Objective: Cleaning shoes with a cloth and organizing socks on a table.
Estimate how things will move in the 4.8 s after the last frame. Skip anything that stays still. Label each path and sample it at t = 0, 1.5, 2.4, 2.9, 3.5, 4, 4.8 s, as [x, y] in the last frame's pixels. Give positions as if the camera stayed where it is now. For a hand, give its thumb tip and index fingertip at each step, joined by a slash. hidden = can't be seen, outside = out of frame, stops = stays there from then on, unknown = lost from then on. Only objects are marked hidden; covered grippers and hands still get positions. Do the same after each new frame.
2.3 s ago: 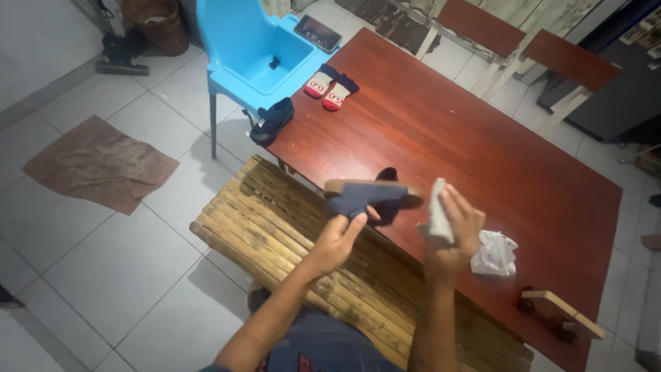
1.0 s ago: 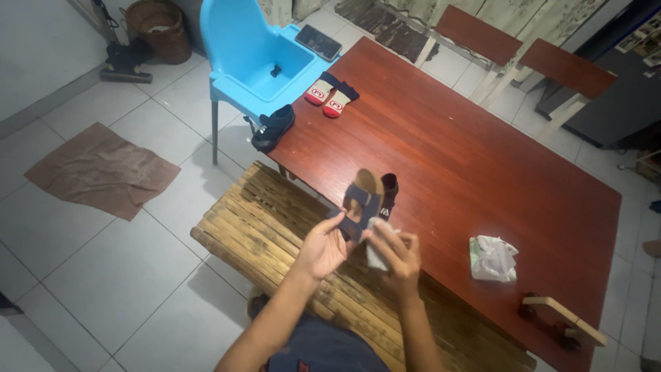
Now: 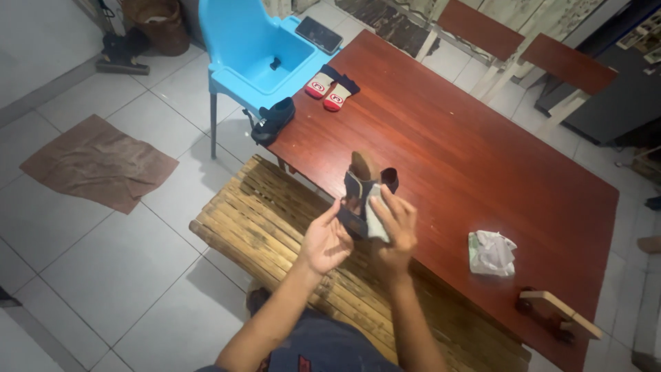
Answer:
navy sandal with brown sole: [359, 192] [369, 200] [371, 199] [388, 222] [349, 193] [346, 184] [364, 187]
light gray cleaning cloth: [376, 217] [376, 267] [389, 259] [384, 280] [363, 232] [358, 216] [387, 233]
left hand: [335, 200]/[345, 199] [337, 204]/[361, 203] [377, 240]/[375, 222] [384, 244]/[375, 218] [350, 206]/[348, 205] [344, 194]/[350, 195] [335, 190]/[326, 207]
right hand: [375, 219]/[375, 202] [390, 237]/[378, 213] [382, 242]/[385, 224] [396, 230]/[396, 216] [355, 238]/[364, 217] [360, 228]/[357, 202] [387, 238]/[382, 224]

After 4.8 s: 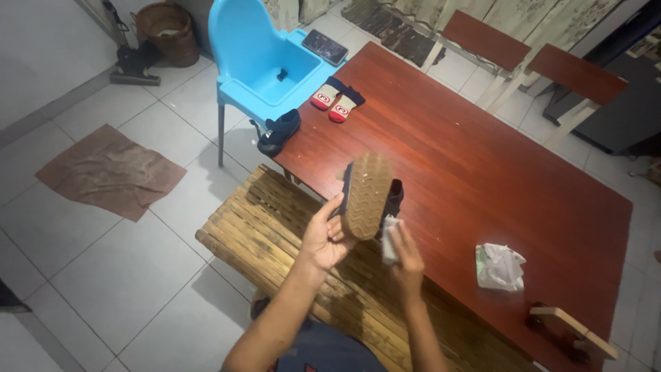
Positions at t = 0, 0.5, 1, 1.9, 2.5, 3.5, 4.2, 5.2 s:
navy sandal with brown sole: [366, 194] [355, 192] [380, 212] [360, 187] [382, 200] [376, 214] [373, 212] [372, 188]
light gray cleaning cloth: [389, 240] [373, 240] [411, 204] [366, 255] [401, 222] [425, 222] [402, 212] [390, 228]
left hand: [337, 197]/[328, 214] [341, 196]/[345, 203] [360, 214]/[361, 213] [359, 198]/[360, 195] [385, 224]/[373, 216] [364, 245]/[360, 233] [368, 241]/[363, 230] [356, 240]/[363, 195]
right hand: [389, 245]/[385, 231] [383, 229]/[385, 213] [404, 208]/[397, 198] [381, 235]/[378, 220] [403, 231]/[408, 204] [434, 232]/[425, 205] [392, 228]/[384, 202] [392, 239]/[389, 215]

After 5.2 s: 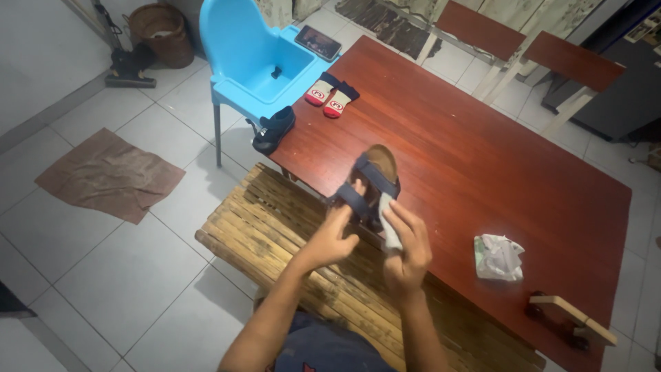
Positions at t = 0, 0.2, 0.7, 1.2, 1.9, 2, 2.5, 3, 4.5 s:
navy sandal with brown sole: [370, 184] [380, 180] [386, 186] [372, 183] [395, 197] [401, 200] [376, 226] [384, 238] [360, 221]
light gray cleaning cloth: [388, 223] [365, 217] [416, 199] [379, 240] [420, 235] [393, 260] [399, 278] [390, 284] [385, 216]
left hand: [355, 237]/[361, 191] [364, 238]/[372, 197] [368, 245]/[366, 182] [371, 240]/[357, 182] [385, 273]/[409, 238] [373, 252]/[391, 235] [378, 255]/[361, 198] [397, 264]/[376, 211] [375, 239]/[357, 196]
right hand: [391, 234]/[387, 210] [364, 232]/[365, 206] [410, 216]/[421, 180] [374, 240]/[392, 213] [415, 230]/[406, 226] [419, 229]/[413, 227] [411, 235]/[398, 238] [412, 230]/[400, 228] [393, 228]/[386, 197]

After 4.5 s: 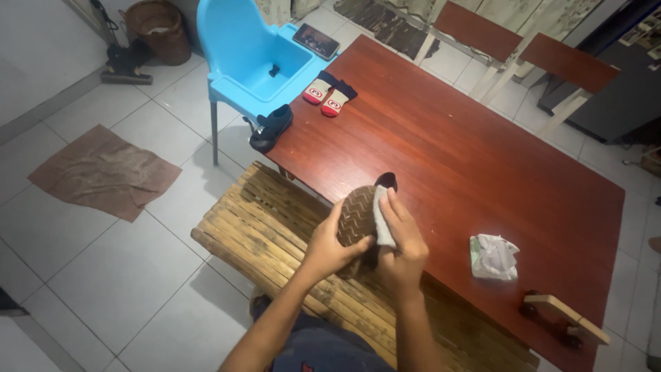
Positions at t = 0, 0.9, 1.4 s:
navy sandal with brown sole: [357, 222] [335, 198] [320, 195]
light gray cleaning cloth: [382, 218] [363, 235] [370, 244]
left hand: [373, 241]/[355, 198] [327, 193]/[326, 176] [297, 189]/[327, 187]
right hand: [390, 230]/[384, 199] [360, 236]/[356, 218] [370, 242]/[367, 226]

